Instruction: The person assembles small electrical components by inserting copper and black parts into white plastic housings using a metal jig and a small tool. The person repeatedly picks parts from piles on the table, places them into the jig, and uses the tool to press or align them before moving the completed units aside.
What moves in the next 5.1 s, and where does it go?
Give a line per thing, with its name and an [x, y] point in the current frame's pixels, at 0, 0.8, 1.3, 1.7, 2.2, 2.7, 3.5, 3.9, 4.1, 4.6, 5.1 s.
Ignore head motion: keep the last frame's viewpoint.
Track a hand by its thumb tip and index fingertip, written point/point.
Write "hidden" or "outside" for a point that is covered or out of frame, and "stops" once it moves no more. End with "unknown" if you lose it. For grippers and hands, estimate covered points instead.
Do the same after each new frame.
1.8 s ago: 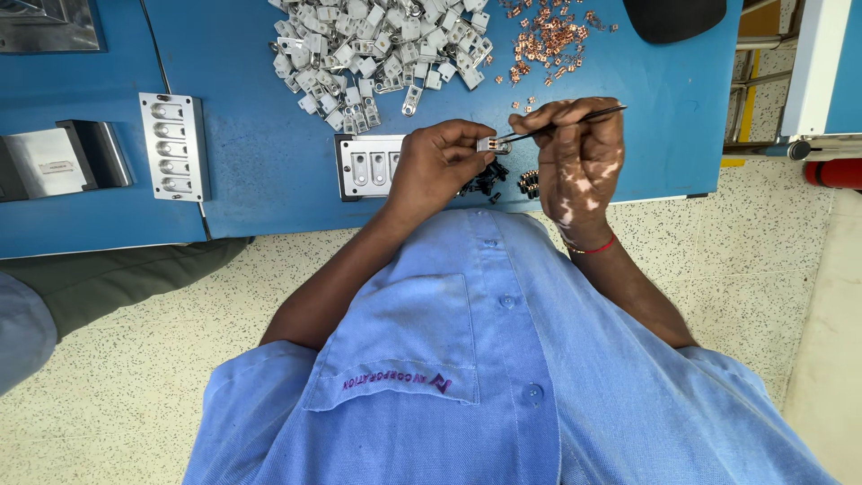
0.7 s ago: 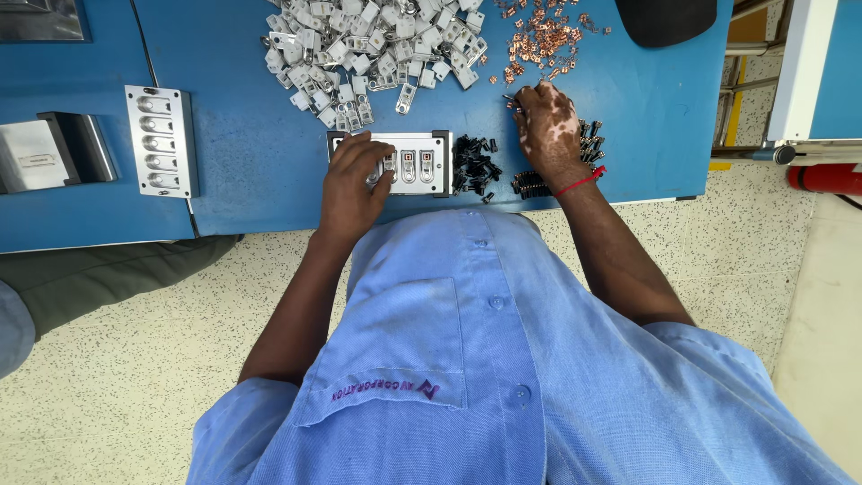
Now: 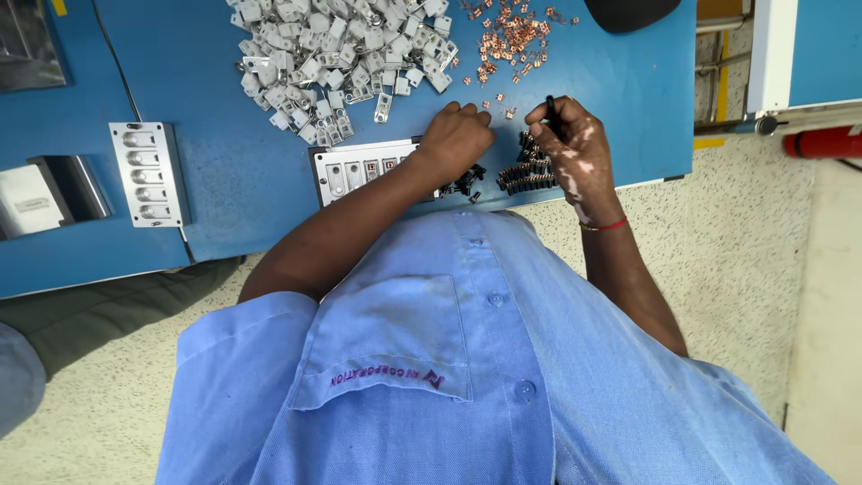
black tweezers: [552, 115] [494, 142] [498, 158] [501, 170] [490, 221] [508, 189] [511, 138] [513, 136] [528, 122] [562, 91] [475, 95]
white plastic housing: [382, 108] [382, 108] [382, 108] [382, 108] [393, 114] [406, 121] [449, 157] [452, 162] [440, 167] [385, 188] [323, 180]
left hand: [477, 145]/[481, 144] [459, 153]/[462, 141] [464, 161]/[460, 157] [433, 134]/[425, 120] [389, 107]/[374, 84] [418, 129]/[406, 112] [469, 169]/[463, 150] [474, 173]/[474, 151] [462, 185]/[471, 158] [399, 196]/[400, 177] [356, 174]/[333, 156]
right hand: [528, 125]/[532, 123] [475, 144]/[475, 138] [479, 152]/[482, 140] [468, 189]/[468, 185] [470, 242]/[467, 233] [475, 200]/[475, 194] [509, 133]/[502, 121] [508, 143]/[511, 138] [484, 165]/[476, 165] [542, 96]/[537, 104] [486, 103]/[489, 95]

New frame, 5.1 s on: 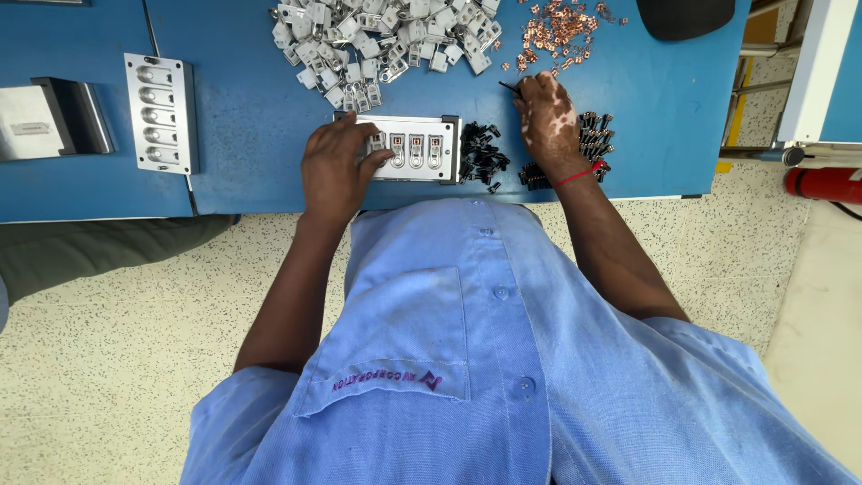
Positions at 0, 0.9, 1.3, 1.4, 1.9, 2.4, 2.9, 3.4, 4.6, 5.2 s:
black tweezers: [513, 90] [583, 119] [546, 132] [541, 137] [521, 121] [501, 116] [500, 139] [491, 177] [551, 91] [533, 110]
white plastic housing: hidden hidden hidden hidden hidden hidden hidden hidden [459, 128] [401, 120]
left hand: [391, 151]/[370, 129] [415, 143]/[410, 122] [477, 126]/[484, 124] [478, 127]/[484, 122] [482, 131]/[481, 123] [456, 136]/[446, 128] [431, 102]/[431, 92] [389, 90]/[388, 82] [469, 141]/[468, 120] [413, 133]/[409, 108]
right hand: [522, 99]/[527, 92] [568, 120]/[574, 115] [530, 136]/[533, 131] [520, 142]/[524, 136] [489, 140]/[503, 121] [463, 135]/[478, 116] [472, 156]/[474, 149] [465, 197]/[463, 192] [548, 95]/[545, 87] [530, 113]/[524, 108]

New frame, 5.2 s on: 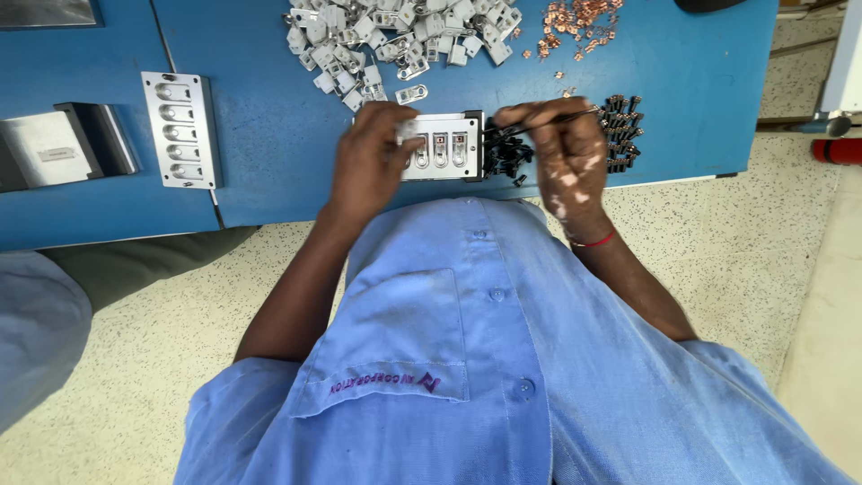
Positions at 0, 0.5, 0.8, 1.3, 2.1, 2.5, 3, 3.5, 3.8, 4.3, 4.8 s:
black tweezers: [543, 121] [575, 103] [569, 96] [605, 93] [605, 93] [636, 75] [561, 67] [559, 71] [562, 70] [603, 145] [608, 143]
five-slot metal jig plate: [423, 147] [423, 147] [404, 144] [58, 125] [42, 131] [42, 131] [42, 131] [42, 131] hidden hidden hidden
five-slot metal jig plate: [179, 131] [179, 131] [179, 131] [179, 131] [163, 109] [254, 116] [424, 151] [422, 140] [411, 135] stops
white plastic housing: [408, 131] [383, 145] hidden hidden hidden hidden hidden hidden hidden hidden hidden
left hand: [421, 143]/[416, 118] [393, 156]/[379, 131] [413, 166]/[418, 101] [121, 147]/[94, 99] [186, 130]/[117, 67] [276, 123]/[211, 79] [384, 152]/[407, 147] [384, 153]/[410, 145] [451, 181]/[456, 185] [538, 154]/[542, 155] [527, 149]/[535, 147]
right hand: [539, 125]/[533, 119] [575, 105]/[572, 95] [575, 95]/[572, 87] [606, 85]/[603, 90] [603, 86]/[601, 87] [634, 71]/[631, 68] [562, 94]/[574, 72] [556, 94]/[567, 82] [544, 98]/[562, 84] [589, 160]/[596, 151] [584, 158]/[594, 144]

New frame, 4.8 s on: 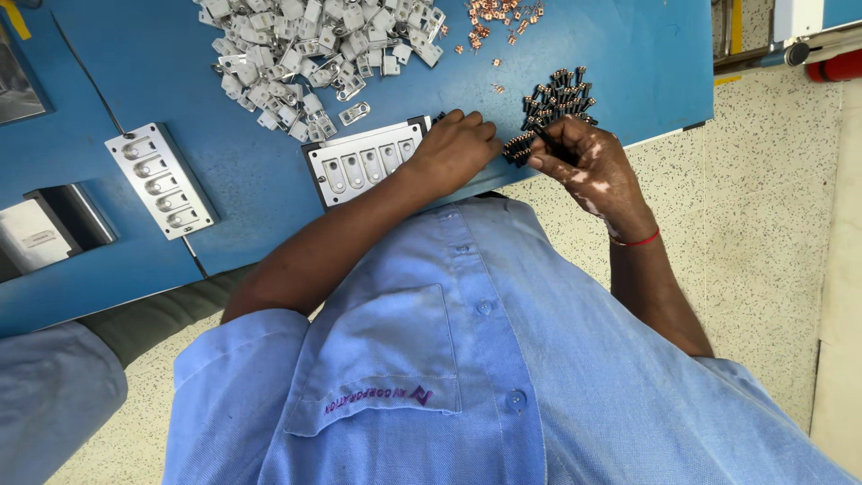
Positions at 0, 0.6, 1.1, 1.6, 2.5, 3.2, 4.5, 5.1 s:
black tweezers: [552, 144] [468, 149] [457, 158] [457, 159] [451, 221] [406, 145] hidden [507, 72]
white plastic housing: [354, 113] [354, 113] [354, 113] [354, 113] hidden [403, 159] [419, 169] [395, 152]
left hand: [481, 157]/[489, 153] [436, 168]/[435, 157] [423, 178]/[423, 170] [424, 181]/[417, 168] [344, 99]/[333, 84] [402, 174]/[400, 148] [417, 180]/[419, 158] [409, 164]/[394, 141]
right hand: [531, 163]/[539, 148] [444, 168]/[452, 153] [434, 181]/[440, 164] [433, 182]/[440, 164] [424, 240]/[414, 232] [405, 156]/[397, 143] [437, 173]/[431, 169] [504, 95]/[513, 80]

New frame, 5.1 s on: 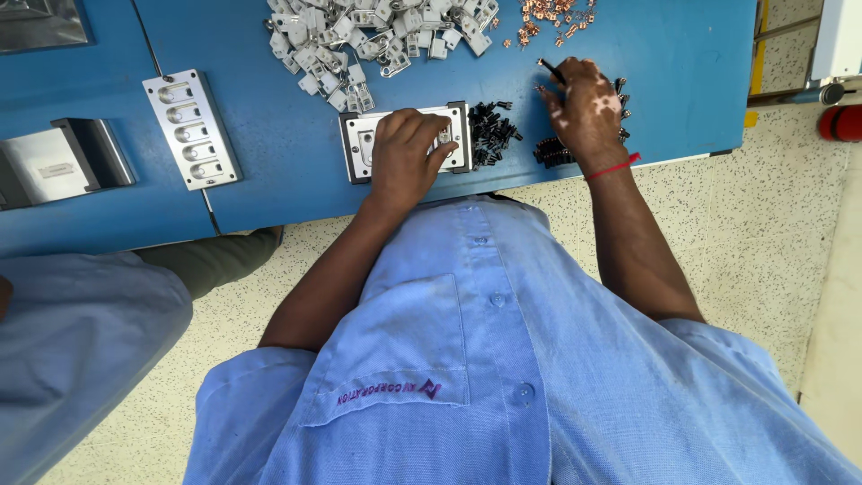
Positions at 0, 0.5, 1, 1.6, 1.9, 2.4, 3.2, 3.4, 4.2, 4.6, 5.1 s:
black tweezers: [555, 74] [570, 82] [521, 111] [430, 124] [424, 135] [429, 133] [439, 133] [433, 132] [514, 102] [569, 82] [622, 64]
white plastic housing: hidden hidden hidden hidden hidden [350, 79] [406, 149] [404, 147] [442, 130] [464, 139] [409, 137]
left hand: [456, 147]/[447, 122] [505, 98]/[513, 95] [487, 130]/[477, 127] [422, 155]/[417, 149] [322, 115]/[298, 98] [380, 91]/[354, 68] [423, 165]/[413, 135] [418, 165]/[408, 136] [456, 139]/[457, 115] [480, 151]/[484, 123] [426, 149]/[410, 125]
right hand: [549, 96]/[559, 83] [551, 94]/[562, 87] [494, 124]/[507, 115] [413, 152]/[420, 142] [409, 160]/[424, 156] [410, 156]/[432, 158] [424, 145]/[441, 136] [425, 145]/[444, 134] [515, 104]/[515, 93] [520, 128]/[516, 124] [614, 56]/[606, 55]

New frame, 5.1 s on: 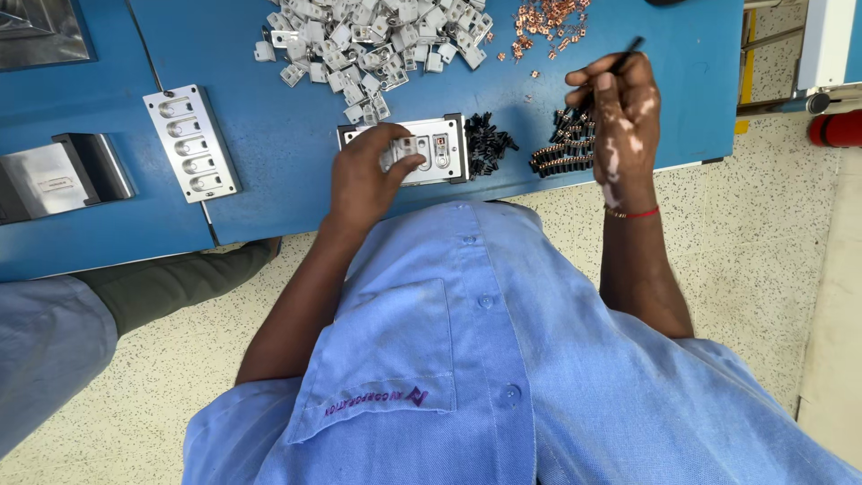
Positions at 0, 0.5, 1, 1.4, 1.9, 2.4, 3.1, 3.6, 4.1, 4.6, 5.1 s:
black tweezers: [606, 78] [523, 90] [533, 152] [530, 218] [481, 227] [449, 196] [463, 183] [496, 190] [510, 176] [469, 176] [459, 162]
white plastic housing: [401, 148] [424, 154] hidden hidden hidden hidden hidden hidden [114, 364] stops
left hand: [418, 159]/[402, 137] [429, 168]/[419, 141] [471, 133]/[465, 115] [485, 121]/[486, 111] [421, 173]/[423, 160] [364, 297]/[376, 281] [429, 218]/[431, 201] [457, 218]/[462, 201] [138, 332]/[276, 333] [273, 172]/[284, 171] [16, 286]/[110, 196]
right hand: [598, 71]/[591, 70] [520, 110]/[532, 91] [515, 169]/[510, 169] [510, 241]/[502, 226] [464, 254]/[456, 239] [426, 216]/[419, 204] [450, 206]/[442, 185] [471, 208]/[466, 190] [484, 193]/[487, 188] [446, 194]/[452, 184] [432, 190]/[438, 180]

